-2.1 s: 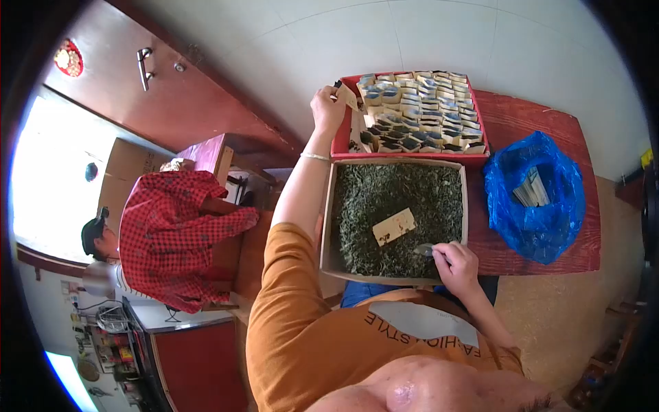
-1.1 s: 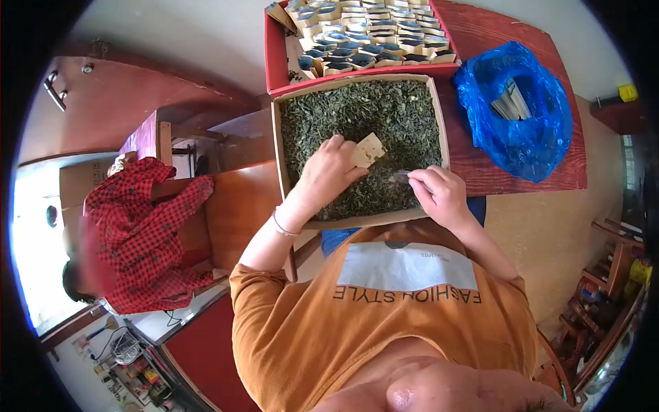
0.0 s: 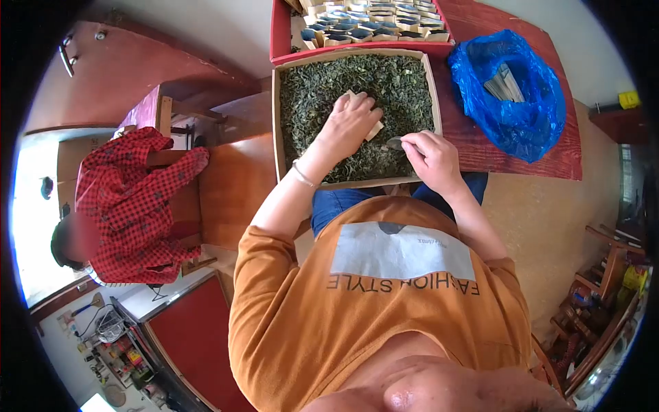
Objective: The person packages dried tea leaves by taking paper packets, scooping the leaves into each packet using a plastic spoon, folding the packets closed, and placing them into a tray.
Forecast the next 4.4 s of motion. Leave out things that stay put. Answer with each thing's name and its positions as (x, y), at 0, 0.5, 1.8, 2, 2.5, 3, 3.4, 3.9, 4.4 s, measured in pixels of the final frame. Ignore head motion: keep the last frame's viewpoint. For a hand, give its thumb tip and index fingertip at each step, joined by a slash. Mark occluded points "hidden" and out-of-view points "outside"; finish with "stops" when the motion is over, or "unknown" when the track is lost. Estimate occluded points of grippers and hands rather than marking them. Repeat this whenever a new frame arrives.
clear plastic spoon: (397, 143) (419, 123) (442, 154) hidden hidden hidden hidden hidden hidden
brown paper packet: (366, 117) (371, 128) (373, 138) (377, 140) (379, 144) (377, 144) (377, 143) (379, 150) (385, 134)
left hand: (359, 127)/(378, 112) (380, 142)/(374, 124) (387, 146)/(384, 122) (392, 156)/(397, 138) (376, 165)/(391, 158) (374, 162)/(391, 160) (374, 159)/(389, 161) (377, 160)/(387, 166) (381, 139)/(391, 138)
right hand: (406, 144)/(407, 142) (440, 121)/(433, 118) (447, 111)/(431, 110) (404, 135)/(400, 120) (391, 142)/(384, 123) (392, 143)/(385, 129) (386, 144)/(384, 135) (385, 143)/(386, 135) (398, 143)/(399, 129)

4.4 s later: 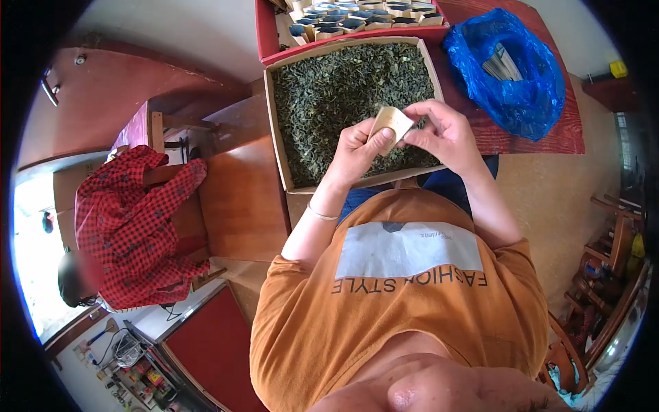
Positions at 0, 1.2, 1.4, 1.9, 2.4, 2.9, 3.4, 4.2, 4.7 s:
brown paper packet: (390, 126) (390, 111) (388, 112) (381, 113) (384, 123) (379, 121) (375, 116) (391, 105) (401, 115)
left hand: (389, 131)/(398, 129) (374, 114)/(378, 117) (373, 116)/(378, 118) (373, 118)/(378, 122) (375, 119)/(379, 121) (376, 119)/(379, 125) (391, 134)/(386, 134) (390, 123)/(377, 99) (394, 130)/(387, 109)
right hand: (408, 133)/(407, 119) (398, 129)/(396, 122) (397, 130)/(395, 124) (395, 130)/(392, 122) (395, 130)/(390, 122) (392, 133)/(389, 124) (394, 127)/(391, 119) (401, 123)/(405, 121) (406, 123)/(409, 106)

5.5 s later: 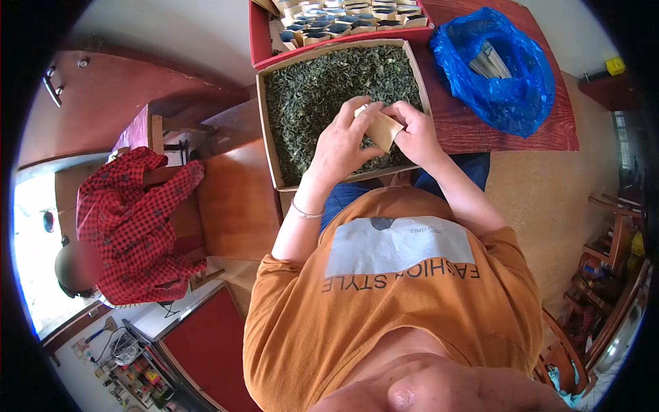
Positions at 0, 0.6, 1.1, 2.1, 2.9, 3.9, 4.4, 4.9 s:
clear plastic spoon: hidden (403, 135) (394, 125) (372, 104) hidden (364, 95) (380, 103) (392, 109)
brown paper packet: (380, 128) (346, 114) (345, 112) (358, 117) (342, 111) (351, 114) stops
left hand: (376, 145)/(378, 106) (364, 128)/(339, 99) (362, 129)/(336, 100) (364, 134)/(345, 104) (354, 125)/(330, 101) (358, 133)/(338, 104) stops
right hand: (393, 125)/(384, 113) (395, 95)/(391, 96) (365, 132)/(361, 125) (385, 107)/(380, 100) (369, 145)/(372, 145) (383, 112)/(376, 103) (376, 140)/(382, 142) (399, 96)/(396, 102)

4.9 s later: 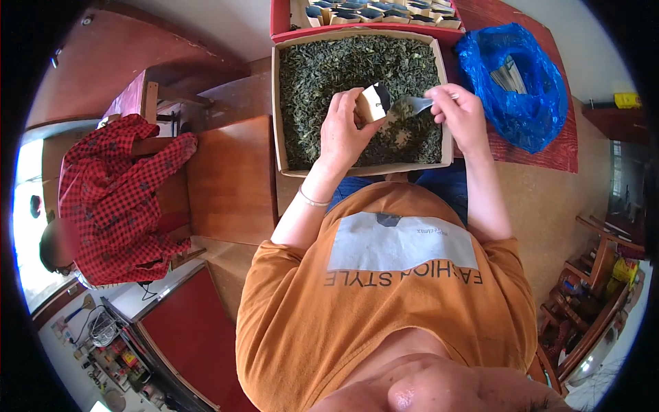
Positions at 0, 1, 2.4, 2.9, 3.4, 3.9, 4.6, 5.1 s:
clear plastic spoon: (417, 105) (385, 123) (371, 112) (403, 94) hidden hidden hidden hidden
brown paper packet: (373, 103) (363, 105) (365, 116) (359, 111) (370, 111) (381, 101) (381, 98) (380, 110)
right hand: (427, 94)/(422, 98) (398, 127)/(394, 120) (384, 126)/(383, 116) (425, 100)/(422, 92) (398, 121)/(393, 115) (406, 113)/(407, 104) (413, 106)/(417, 100) (407, 116)/(411, 110)

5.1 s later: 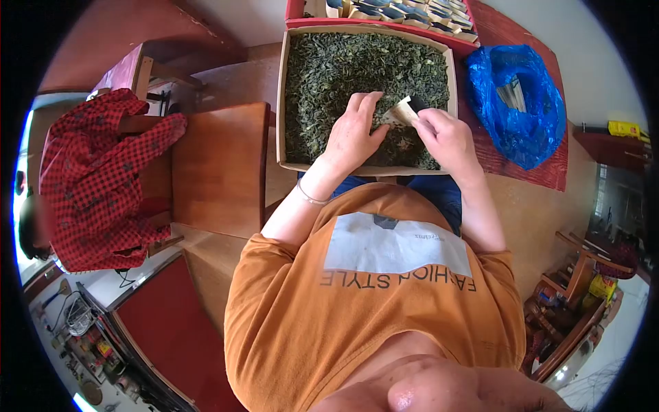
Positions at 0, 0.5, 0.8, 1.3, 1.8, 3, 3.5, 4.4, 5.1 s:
clear plastic spoon: hidden hidden hidden hidden (426, 156) (422, 144) (440, 155) (489, 181) (482, 168)
brown paper packet: (402, 112) (402, 114) (400, 115) (394, 124) outside outside stops
stack of flat paper packets: hidden hidden hidden hidden hidden hidden hidden (510, 97) (540, 75)
left hand: (385, 127)/(380, 94) (383, 128)/(379, 97) (385, 129)/(383, 95) (387, 120)/(381, 115) outside outside (495, 101)/(501, 98) (513, 104)/(511, 97) (529, 72)/(530, 69)
right hand: (418, 121)/(422, 116) (416, 125)/(422, 119) (416, 126)/(420, 118) (446, 112)/(435, 111) (435, 131)/(430, 137) (423, 134)/(429, 139) (447, 151)/(443, 150) (501, 175)/(491, 174) (494, 161)/(484, 161)

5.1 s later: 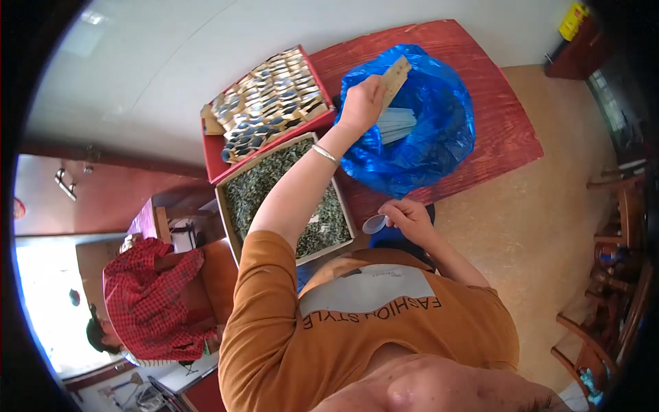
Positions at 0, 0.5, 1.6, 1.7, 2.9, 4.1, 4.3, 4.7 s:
clear plastic spoon: (376, 222) (369, 218) (312, 219) hidden hidden hidden hidden hidden
stack of flat paper packets: (392, 82) (261, 145) (267, 232) stops
thin bunch of paper packets: hidden hidden (278, 211) (275, 206) (260, 225) (274, 224) (279, 224) (272, 230)
left hand: (382, 91)/(384, 85) (256, 142)/(258, 135) (271, 214)/(270, 209) (262, 206)/(257, 193) (260, 243)/(279, 221) (281, 229)/(277, 219) (285, 229)/(281, 222) (289, 232)/(284, 228)
right hand: (385, 209)/(379, 213) (381, 201)/(375, 205) (289, 194)/(285, 190) (295, 201)/(295, 197) (264, 225)/(247, 214) (271, 219)/(264, 211) (269, 226)/(255, 217) (272, 230)/(253, 223)

